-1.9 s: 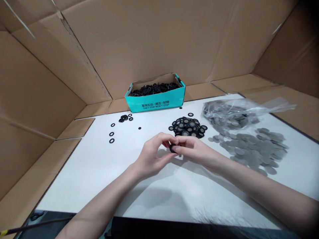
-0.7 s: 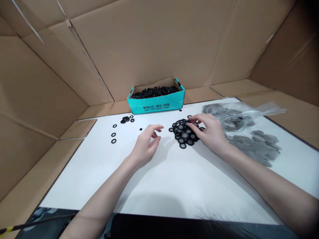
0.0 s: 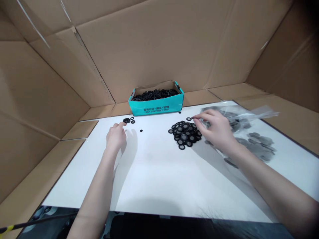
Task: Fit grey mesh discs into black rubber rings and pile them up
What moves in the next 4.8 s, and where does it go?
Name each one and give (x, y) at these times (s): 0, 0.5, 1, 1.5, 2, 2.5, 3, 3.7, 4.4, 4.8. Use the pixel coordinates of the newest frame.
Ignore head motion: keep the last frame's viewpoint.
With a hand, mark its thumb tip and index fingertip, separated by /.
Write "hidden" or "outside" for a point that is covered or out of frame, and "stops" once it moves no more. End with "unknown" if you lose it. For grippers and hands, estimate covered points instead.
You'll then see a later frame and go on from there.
black rubber ring: (116, 134) (117, 133) (120, 131) (122, 131) (124, 131) (126, 130) (152, 137) (168, 146) (168, 148) (167, 145)
grey mesh disc: hidden hidden hidden (226, 137) (226, 137) (230, 123) (170, 135) (169, 146) stops
left hand: (121, 130)/(125, 126) (116, 137)/(120, 131) (120, 134)/(123, 130) (124, 132)/(127, 128) (126, 132)/(129, 129) (130, 130)/(132, 128) (154, 140)/(154, 137) (173, 153)/(164, 144) (172, 146)/(165, 143) (169, 144)/(163, 143)
right hand: (195, 119)/(191, 121) (225, 131)/(223, 133) (228, 138)/(224, 139) (227, 138)/(226, 135) (226, 136)/(230, 137) (233, 124)/(228, 124) (170, 134)/(172, 136) (171, 144)/(170, 147) (170, 145)/(173, 151) (171, 145)/(172, 149)

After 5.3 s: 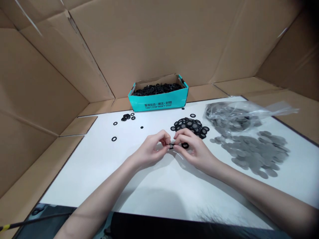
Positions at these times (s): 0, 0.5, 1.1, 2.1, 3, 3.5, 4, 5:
left hand: (168, 146)/(167, 146) (167, 147)/(170, 149) (169, 143)/(171, 143) (169, 145)/(171, 143) (170, 147)/(173, 146) (172, 145)/(175, 144) (170, 149)/(176, 150) (171, 151)/(173, 148)

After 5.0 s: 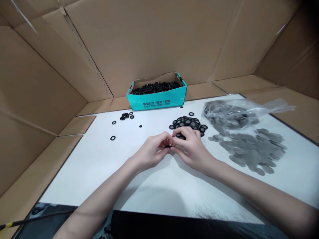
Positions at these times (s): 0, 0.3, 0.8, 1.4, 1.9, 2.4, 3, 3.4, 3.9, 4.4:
black rubber ring: (169, 146) (170, 144) (170, 145) (171, 142) (172, 143) (172, 142) (173, 143) (172, 144) (173, 144) (174, 139)
left hand: (169, 149)/(171, 147) (169, 148)/(172, 145) (167, 147)/(172, 146) (172, 147)/(174, 138) (176, 147)/(175, 140) (176, 147)/(177, 139) (172, 148)/(179, 139) (172, 148)/(180, 141) (174, 148)/(179, 140) (166, 144)/(177, 136)
right hand: (174, 145)/(173, 148) (173, 143)/(173, 145) (173, 144)/(174, 148) (174, 139)/(175, 144) (171, 142)/(172, 146) (171, 142)/(173, 146) (171, 142)/(173, 146) (171, 143)/(171, 146) (171, 143)/(171, 146) (176, 138)/(176, 140)

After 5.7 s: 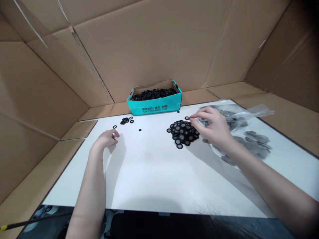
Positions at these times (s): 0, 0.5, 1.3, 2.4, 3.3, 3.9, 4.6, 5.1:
black rubber ring: (114, 137) (116, 135) (121, 133) (163, 143) (166, 146) (164, 148) stops
grey mesh disc: hidden hidden (228, 131) (166, 143) (168, 145) (166, 146) stops
left hand: (116, 142)/(117, 138) (120, 139)/(120, 136) (129, 133)/(128, 133) (169, 146)/(164, 143) (168, 148)/(165, 140) (167, 145)/(166, 142) (164, 146)/(166, 144) (163, 148)/(166, 146)
right hand: (192, 118)/(189, 121) (226, 132)/(228, 135) (226, 133)/(227, 134) (168, 144)/(169, 148) (169, 143)/(171, 144) (167, 145)/(170, 151) (167, 146)/(170, 153) (167, 147)/(170, 154)

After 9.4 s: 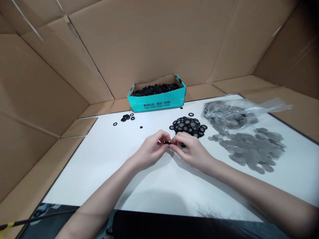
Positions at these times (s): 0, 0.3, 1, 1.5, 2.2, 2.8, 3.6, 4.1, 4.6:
black rubber ring: (168, 143) (168, 144) (168, 142) (169, 143) (170, 146) (171, 143) (183, 124) stops
black rubber ring: (115, 123) (115, 123) (115, 123) (115, 123) (115, 123) (115, 123) (115, 123) (119, 124) (122, 124)
grey mesh disc: (168, 143) (168, 143) (168, 142) (169, 143) (170, 146) (171, 143) (183, 124) stops
left hand: (168, 145)/(169, 143) (166, 146)/(169, 144) (167, 147)/(173, 140) (173, 148)/(171, 137) (173, 148)/(177, 142) (174, 147)/(175, 138) (135, 125)/(136, 115) (123, 126)/(123, 121) (121, 127)/(124, 121)
right hand: (172, 145)/(174, 150) (171, 146)/(175, 150) (172, 142)/(175, 147) (169, 143)/(173, 149) (168, 145)/(170, 148) (168, 142)/(171, 147) (182, 127)/(181, 127) (184, 126)/(180, 124) (182, 129)/(178, 124)

